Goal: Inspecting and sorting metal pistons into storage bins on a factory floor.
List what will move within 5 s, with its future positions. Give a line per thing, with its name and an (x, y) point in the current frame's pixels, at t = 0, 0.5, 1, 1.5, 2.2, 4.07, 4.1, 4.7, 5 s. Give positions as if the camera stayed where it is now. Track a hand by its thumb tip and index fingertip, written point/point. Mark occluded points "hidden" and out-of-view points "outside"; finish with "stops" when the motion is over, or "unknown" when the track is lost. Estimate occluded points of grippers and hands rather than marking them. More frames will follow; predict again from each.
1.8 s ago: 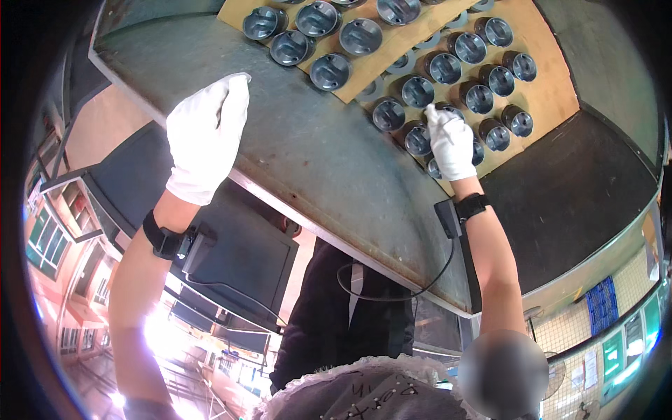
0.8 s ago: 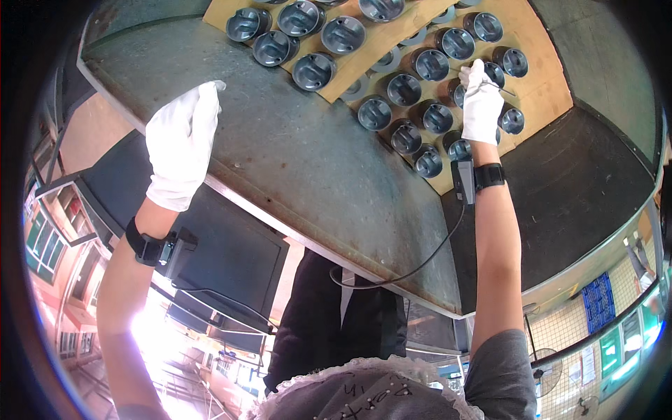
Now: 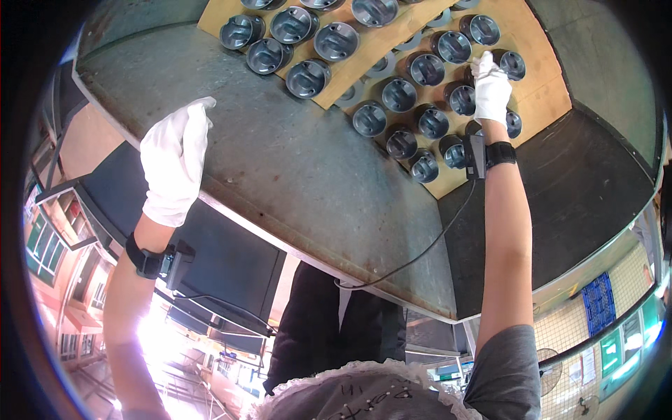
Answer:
thin metal rod: (494, 69) (515, 46) (517, 52) (525, 29) (551, 84) (522, 101) (524, 98) (513, 114) (504, 121)
left hand: (195, 115)/(204, 108) (282, 176)/(282, 167) (277, 179)/(276, 172) (279, 182)/(279, 179) (283, 183)/(282, 174) (273, 171)/(275, 165) (272, 171)/(274, 165) (278, 180)/(279, 164) (280, 181)/(284, 161)
right hand: (477, 56)/(475, 64) (497, 29)/(485, 37) (509, 37)/(499, 44) (516, 15)/(507, 24) (559, 76)/(544, 78) (515, 90)/(508, 100) (516, 88)/(510, 99) (516, 104)/(507, 115) (495, 109)/(490, 116)

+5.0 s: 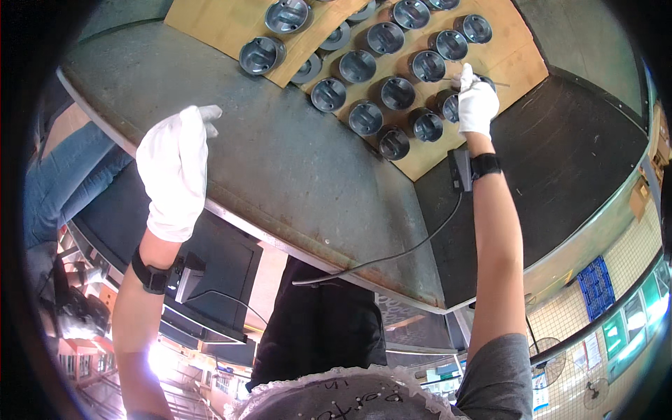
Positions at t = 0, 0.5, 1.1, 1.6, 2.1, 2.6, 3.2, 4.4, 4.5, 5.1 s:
thin metal rod: (475, 82) (447, 69) (407, 115) (398, 114) (403, 147) (369, 136) hidden hidden hidden (454, 174)
left hand: (197, 121)/(213, 111) (188, 117)/(208, 111) (187, 112)/(209, 107) (303, 176)/(302, 173) (311, 170)/(290, 189) (358, 246)/(355, 245) (312, 225)/(317, 218) (318, 180)/(314, 173) stops
right hand: (462, 69)/(459, 80) (459, 52)/(453, 64) (421, 84)/(426, 92) (416, 71)/(420, 80) (412, 96)/(416, 105) (370, 99)/(378, 103) (371, 148)/(370, 139) (402, 167)/(407, 166) (399, 172)/(401, 170) (442, 132)/(442, 139)

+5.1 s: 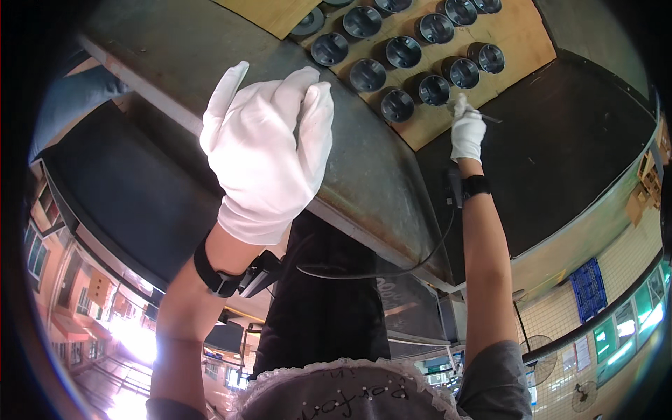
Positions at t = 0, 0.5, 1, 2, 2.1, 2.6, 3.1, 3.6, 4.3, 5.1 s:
thin metal rod: (475, 113) (510, 100) (519, 101) (537, 89) (534, 77) (531, 57) (531, 57) (531, 57) hidden hidden
grey metal piston: (397, 106) (397, 106) (397, 106) (397, 106) (397, 106) (397, 106) (397, 106) (381, 98) (483, 179) (466, 329)
grey metal piston: (434, 90) (434, 90) (434, 90) (434, 90) (434, 90) (434, 90) (434, 90) (419, 84) (542, 167) (533, 267)
grey metal piston: (368, 76) (368, 76) (368, 76) (368, 76) (368, 76) (368, 76) (368, 76) (368, 76) (368, 76) (377, 87)
grey metal piston: (403, 52) (403, 52) (403, 52) (403, 52) (403, 52) (403, 52) (403, 52) (403, 52) (403, 52) (390, 57)
left hand: (318, 92)/(314, 80) (304, 97)/(308, 91) (312, 96)/(316, 83) (309, 103)/(314, 85) (300, 103)/(306, 94) (303, 104)/(309, 88) (341, 138)/(328, 128) (361, 76)/(368, 73) outside (375, 83)/(377, 72)
right hand: (453, 96)/(452, 106) (484, 83)/(472, 90) (498, 86)/(488, 95) (517, 74)/(503, 77) (519, 68)/(505, 74) (484, 70)/(490, 81) (416, 118)/(423, 100) (400, 86)/(408, 85) (485, 180)/(486, 163) (462, 326)/(482, 297)

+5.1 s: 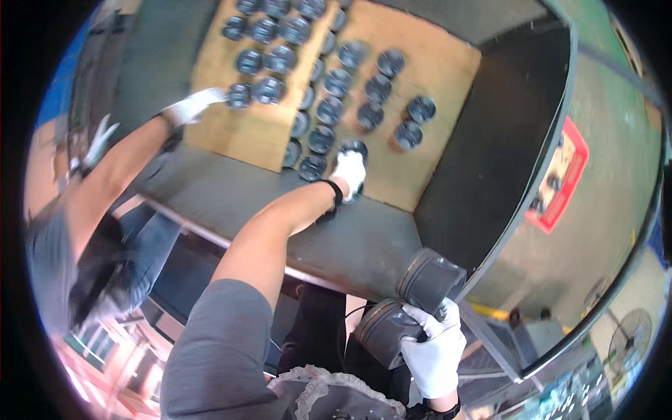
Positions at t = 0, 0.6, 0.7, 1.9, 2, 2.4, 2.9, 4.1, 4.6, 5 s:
grey metal piston: (386, 332) (335, 412) (309, 410) (197, 349) (198, 336) (208, 302) (210, 318) (210, 318) (210, 318) hidden
grey metal piston: (430, 279) (308, 408) (268, 402) (191, 351) (194, 339) (206, 308) (209, 323) (209, 323) (209, 323) hidden
grey metal piston: (350, 183) (279, 376) (280, 389) (252, 392) (241, 389) (212, 370) (215, 352) (210, 327) (210, 327) hidden
grey metal piston: (353, 153) (242, 365) (256, 391) (259, 399) (251, 395) (225, 370) (221, 363) (220, 378) (214, 401) (233, 386)
left hand: (352, 178)/(351, 167) (268, 372)/(270, 369) (270, 391)/(273, 389) (264, 395)/(267, 395) (254, 390)/(258, 390) (220, 363)/(230, 364) (221, 352)/(227, 353) (228, 370)/(231, 369) (235, 392)/(237, 389) (235, 391)/(228, 387)
right hand: (408, 336)/(407, 310) (351, 371)/(340, 364) (310, 380)/(298, 373) (192, 348)/(193, 346) (197, 337)/(197, 334) (208, 308)/(208, 305) (213, 352)/(220, 347) (207, 339)/(207, 336) (232, 376)/(240, 369) (262, 356)/(262, 339)

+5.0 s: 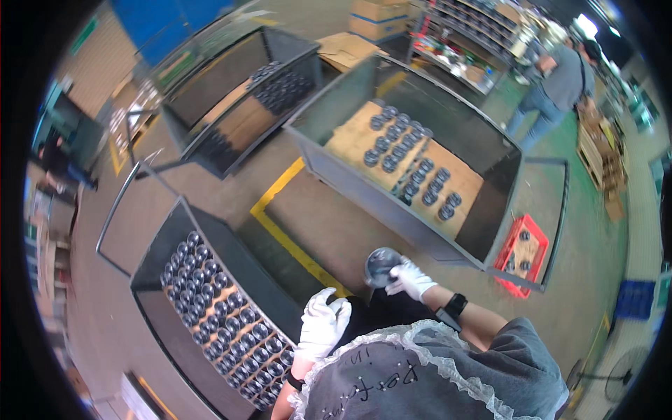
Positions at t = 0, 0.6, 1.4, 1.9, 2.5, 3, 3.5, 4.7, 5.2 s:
grey metal piston: (382, 267) (437, 224) (421, 210) stops
left hand: (348, 307)/(340, 302) (377, 300)/(371, 304) (385, 297)/(380, 301) (341, 315)/(335, 317) (344, 303)/(335, 300) (355, 323)/(351, 324) (383, 353)/(381, 358) (373, 324)/(370, 332) (375, 316)/(372, 325)
right hand: (392, 269)/(388, 262) (434, 238)/(434, 239) (422, 237)/(422, 237) (442, 238)/(442, 237) (515, 270)/(524, 260) (546, 267)/(546, 269) (538, 260)/(537, 267) (523, 277)/(523, 277) (525, 280)/(525, 283)

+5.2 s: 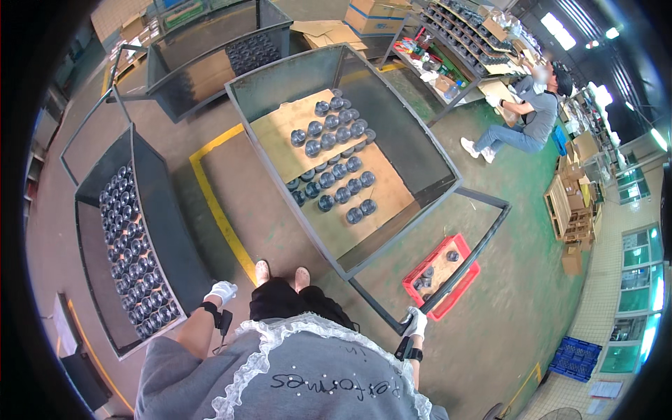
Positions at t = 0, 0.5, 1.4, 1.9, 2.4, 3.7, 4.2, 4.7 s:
left hand: (235, 287)/(233, 296) (245, 266)/(241, 273) (224, 243)/(221, 253) (219, 238)/(220, 243) (225, 238)/(224, 246) (225, 247)/(224, 251) (219, 257)/(220, 257) (220, 252)/(219, 257)
right hand: (410, 307)/(409, 311) (409, 313)/(409, 314) (415, 320)/(412, 320) (424, 323)/(420, 329) (423, 306)/(422, 310) (425, 304)/(425, 309) (429, 327)/(426, 332) (416, 310)/(417, 316)

